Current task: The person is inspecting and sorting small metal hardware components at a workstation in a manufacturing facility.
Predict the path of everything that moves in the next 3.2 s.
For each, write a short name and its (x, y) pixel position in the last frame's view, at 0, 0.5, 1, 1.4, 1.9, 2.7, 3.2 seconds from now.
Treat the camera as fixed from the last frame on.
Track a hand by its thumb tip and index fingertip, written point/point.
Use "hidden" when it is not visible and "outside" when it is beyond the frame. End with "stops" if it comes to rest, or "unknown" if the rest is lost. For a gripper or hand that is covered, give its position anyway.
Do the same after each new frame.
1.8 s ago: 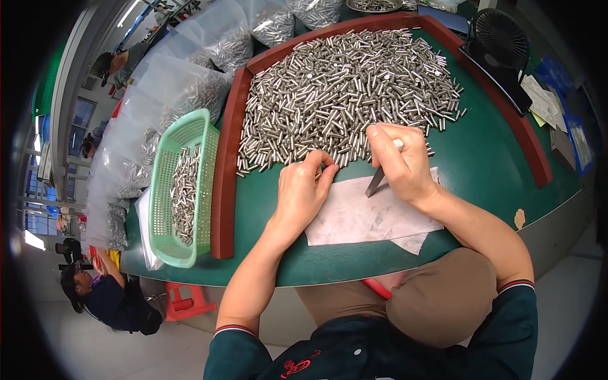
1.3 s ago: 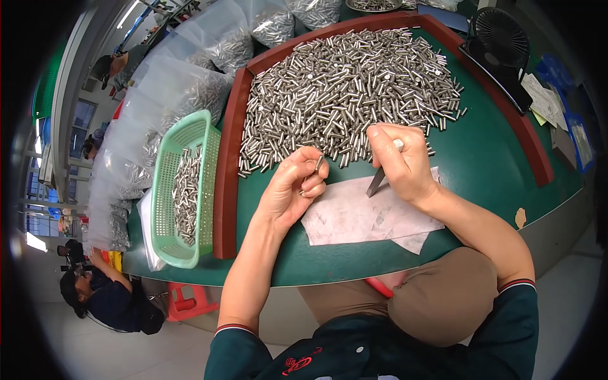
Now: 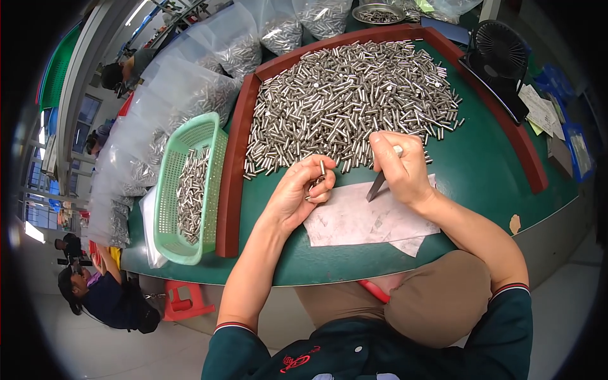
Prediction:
small steel pin: hidden hidden (328, 166) (329, 166) (325, 169) (350, 197) (353, 197)
left hand: (319, 172)/(329, 167) (324, 159)/(319, 178) (323, 169)/(322, 172) (320, 168)/(325, 164) (317, 165)/(323, 165) (347, 202)/(339, 194) (347, 201)/(338, 200)

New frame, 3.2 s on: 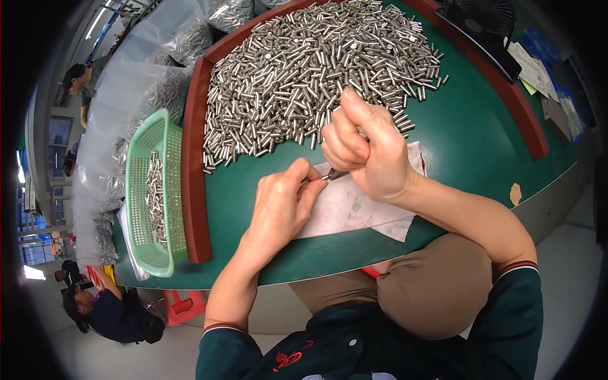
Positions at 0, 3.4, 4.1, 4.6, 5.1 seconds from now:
handful of steel pins: hidden hidden (286, 191) (283, 177) hidden
small steel pin: (325, 178) (325, 178) (300, 160) (293, 152) hidden
left hand: (318, 183)/(308, 183) (319, 184)/(309, 185) (290, 156)/(296, 164) (282, 148)/(304, 148) (136, 160)/(143, 153)
right hand: (348, 88)/(368, 150) (347, 96)/(372, 153) (341, 111)/(368, 159) (341, 104)/(369, 153) unknown

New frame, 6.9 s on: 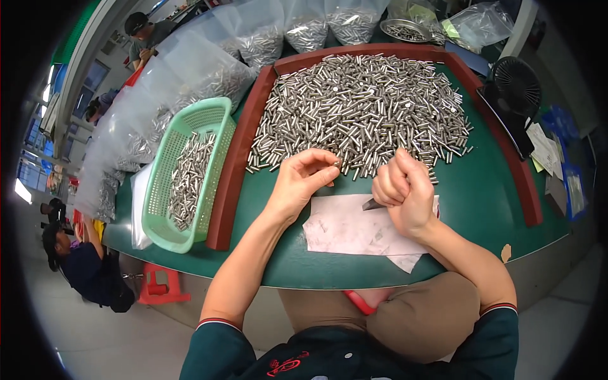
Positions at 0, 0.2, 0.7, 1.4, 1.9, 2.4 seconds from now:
small steel pin: (336, 164) (339, 168) (338, 168) (347, 180) (358, 207) (357, 208)
left hand: (336, 171)/(335, 163) (337, 177)/(338, 168) (337, 176)/(337, 167) (343, 185)/(346, 179) (349, 210)/(346, 208) (348, 210)/(346, 208)

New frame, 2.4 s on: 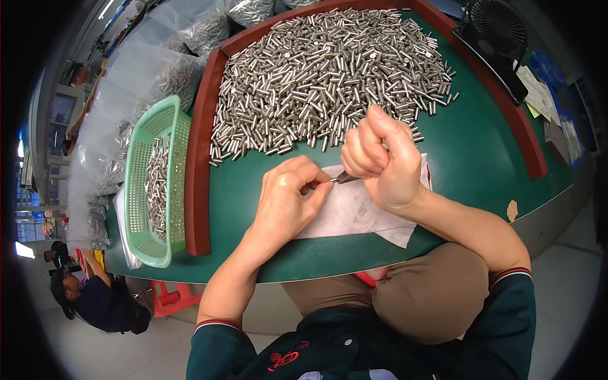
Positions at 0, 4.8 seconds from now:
left hand: (323, 185)/(321, 183) (278, 140)/(291, 132)

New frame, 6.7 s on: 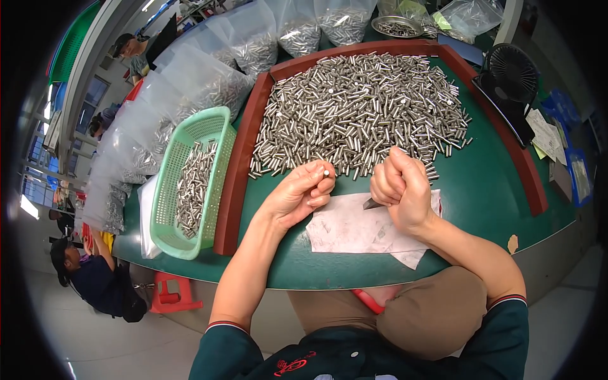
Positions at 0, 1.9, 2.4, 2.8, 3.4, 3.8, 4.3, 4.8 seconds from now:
small steel pin: hidden (331, 170) (325, 172) (327, 179) (361, 211) stops
left hand: (321, 168)/(327, 176) (320, 169)/(329, 167) (319, 168)/(326, 173) (323, 172)/(327, 180) (355, 207)/(350, 203) (353, 216)/(344, 215) stops

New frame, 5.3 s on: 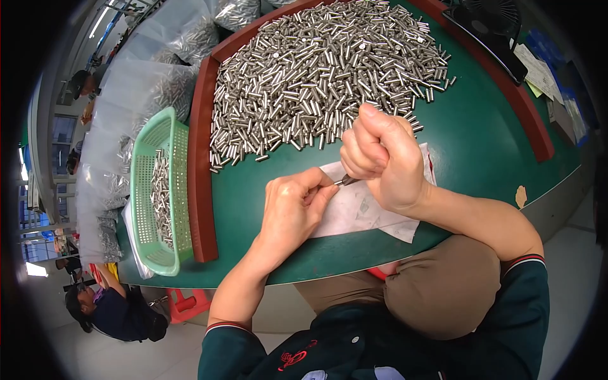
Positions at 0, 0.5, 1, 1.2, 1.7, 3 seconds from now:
small steel pin: (338, 182) (338, 182) (337, 183) (337, 182) (315, 165) hidden
left hand: (328, 191)/(321, 190) (327, 190)/(319, 191) (329, 188)/(319, 191) (326, 188)/(317, 189) (305, 164)/(316, 160) (289, 153)/(287, 145)
right hand: (363, 106)/(388, 160) (363, 106)/(388, 159) (352, 125)/(373, 172) (350, 123)/(373, 170) (351, 116)/(377, 166) (355, 109)/(382, 159)

